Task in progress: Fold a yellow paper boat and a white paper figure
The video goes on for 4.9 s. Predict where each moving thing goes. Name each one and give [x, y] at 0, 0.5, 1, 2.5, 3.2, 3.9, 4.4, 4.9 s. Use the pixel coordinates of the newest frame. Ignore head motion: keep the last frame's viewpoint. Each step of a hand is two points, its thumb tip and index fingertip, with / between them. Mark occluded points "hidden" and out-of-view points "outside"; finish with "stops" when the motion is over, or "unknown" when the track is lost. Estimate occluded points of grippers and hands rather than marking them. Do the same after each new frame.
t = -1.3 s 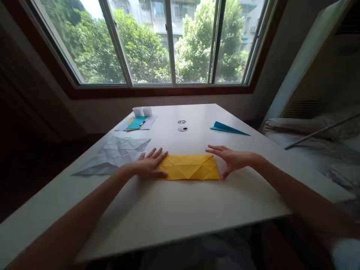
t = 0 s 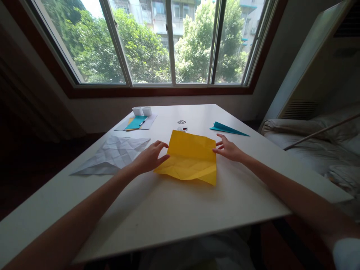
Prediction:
yellow paper sheet: [188, 157] [189, 160] [189, 162] [190, 166] [192, 167] [192, 166] [190, 164] [190, 163]
left hand: [170, 155]/[169, 150] [170, 165]/[171, 156] [164, 160]/[164, 148] [159, 157]/[163, 158] [172, 160]/[175, 161] [182, 172]/[184, 165] [178, 176]/[181, 161] [179, 177]/[182, 166]
right hand: [213, 150]/[216, 134] [212, 160]/[207, 158] [213, 157]/[211, 149] [219, 154]/[214, 156] [216, 156]/[214, 158] [196, 185]/[194, 175] [199, 187]/[194, 179] [199, 181]/[197, 181]

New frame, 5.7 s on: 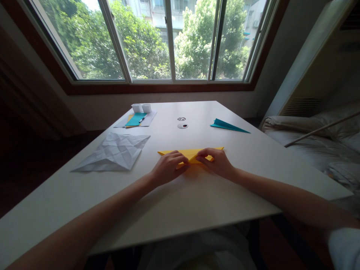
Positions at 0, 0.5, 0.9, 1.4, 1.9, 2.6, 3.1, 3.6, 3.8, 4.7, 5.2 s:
yellow paper sheet: [191, 156] [190, 157] [190, 157] [190, 158] [191, 160] [192, 158] [191, 155] [197, 157] [198, 159] [195, 162] [194, 163]
left hand: [189, 165]/[188, 165] [189, 162]/[189, 163] [189, 163]/[188, 164] [187, 169]/[188, 171] [180, 164]/[178, 166] [178, 168]/[182, 168] [172, 156]/[173, 157] [165, 155]/[168, 156] [167, 155]/[174, 150] [178, 163]/[178, 153] [184, 162]/[179, 158]
right hand: [198, 158]/[197, 158] [197, 158]/[196, 158] [198, 159]/[197, 160] [199, 165]/[198, 166] [197, 181]/[199, 180] [202, 168]/[200, 168] [208, 160]/[206, 160] [207, 168]/[205, 167] [205, 172]/[203, 171] unknown

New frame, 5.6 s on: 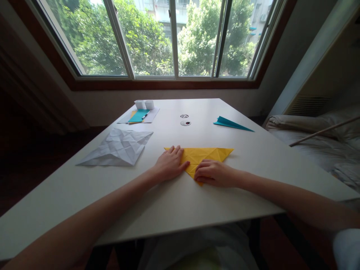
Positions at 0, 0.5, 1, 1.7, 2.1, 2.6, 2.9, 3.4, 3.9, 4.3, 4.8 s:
yellow paper sheet: [199, 160] [199, 163] [199, 163] [199, 163] [194, 164] [193, 164] [193, 164] [197, 152] [197, 155] [194, 158] [193, 156]
left hand: [189, 162]/[184, 150] [194, 166]/[185, 149] [195, 167]/[185, 149] [193, 166]/[184, 149] [185, 168]/[184, 149] unknown
right hand: [199, 180]/[197, 182] [201, 185]/[194, 149] [203, 182]/[204, 151] [219, 173]/[216, 152] [216, 173]/[208, 167] [215, 174]/[209, 169] [213, 166]/[211, 169] [217, 142]/[214, 140] [217, 154]/[209, 151] [215, 158]/[210, 156] [219, 155]/[216, 143]

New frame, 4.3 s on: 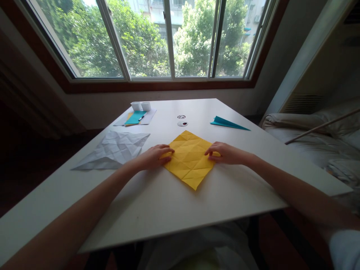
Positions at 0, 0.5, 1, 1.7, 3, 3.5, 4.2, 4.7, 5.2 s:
yellow paper sheet: [190, 158] [189, 157] [188, 151] [192, 160] [191, 162] [192, 163] [192, 163] [190, 162] [189, 161]
left hand: [171, 158]/[174, 152] [164, 156]/[165, 143] [163, 153]/[159, 155] [160, 153]/[163, 153] [192, 173]/[187, 157] [192, 173]/[186, 157] [180, 167]/[170, 151] [173, 162]/[171, 149] [170, 156]/[171, 148]
right hand: [210, 158]/[206, 156] [214, 155]/[212, 143] [217, 150]/[217, 149] [219, 147]/[216, 149] [197, 184]/[191, 157] [199, 168]/[197, 150] [208, 164]/[212, 146] [214, 164]/[205, 152] [213, 160]/[205, 155]

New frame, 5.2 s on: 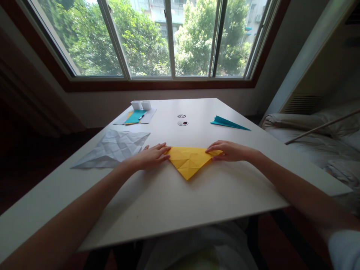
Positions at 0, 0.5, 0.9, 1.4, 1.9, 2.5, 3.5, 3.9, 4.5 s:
yellow paper sheet: [189, 160] [190, 154] [190, 153] [188, 156] [188, 155] [187, 149] [191, 150] [188, 152] [197, 173]
left hand: [170, 155]/[171, 147] [167, 145]/[167, 141] [168, 155]/[165, 145] [167, 148]/[165, 151] [171, 149]/[168, 148] [172, 147]/[167, 138] [173, 146]/[174, 139] [172, 142]/[171, 140] [175, 150]/[175, 147]
right hand: [213, 159]/[206, 154] [212, 143]/[209, 144] [214, 146]/[210, 143] [209, 157]/[205, 148] [207, 160]/[207, 149] [210, 146]/[210, 133] [212, 143]/[209, 137] [211, 143]/[209, 141] [211, 145]/[204, 142]

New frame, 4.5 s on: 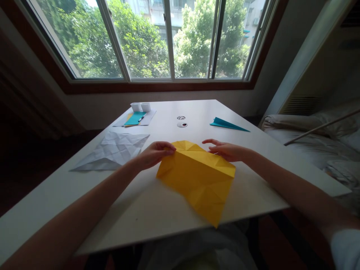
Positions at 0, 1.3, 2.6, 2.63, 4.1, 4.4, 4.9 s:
yellow paper sheet: [196, 175] [190, 148] [195, 171] [196, 173] [193, 163] [200, 165] [190, 165]
left hand: [174, 153]/[174, 149] [172, 151]/[174, 143] [187, 165]/[188, 159] [187, 165]/[188, 157] [185, 159]/[180, 146] [185, 171]/[196, 169] [188, 169]/[196, 168]
right hand: [210, 147]/[203, 144] [211, 142]/[208, 135] [202, 153]/[199, 150] [202, 153]/[199, 150] [202, 152]/[200, 142] [202, 151]/[201, 144] [199, 166]/[193, 166]

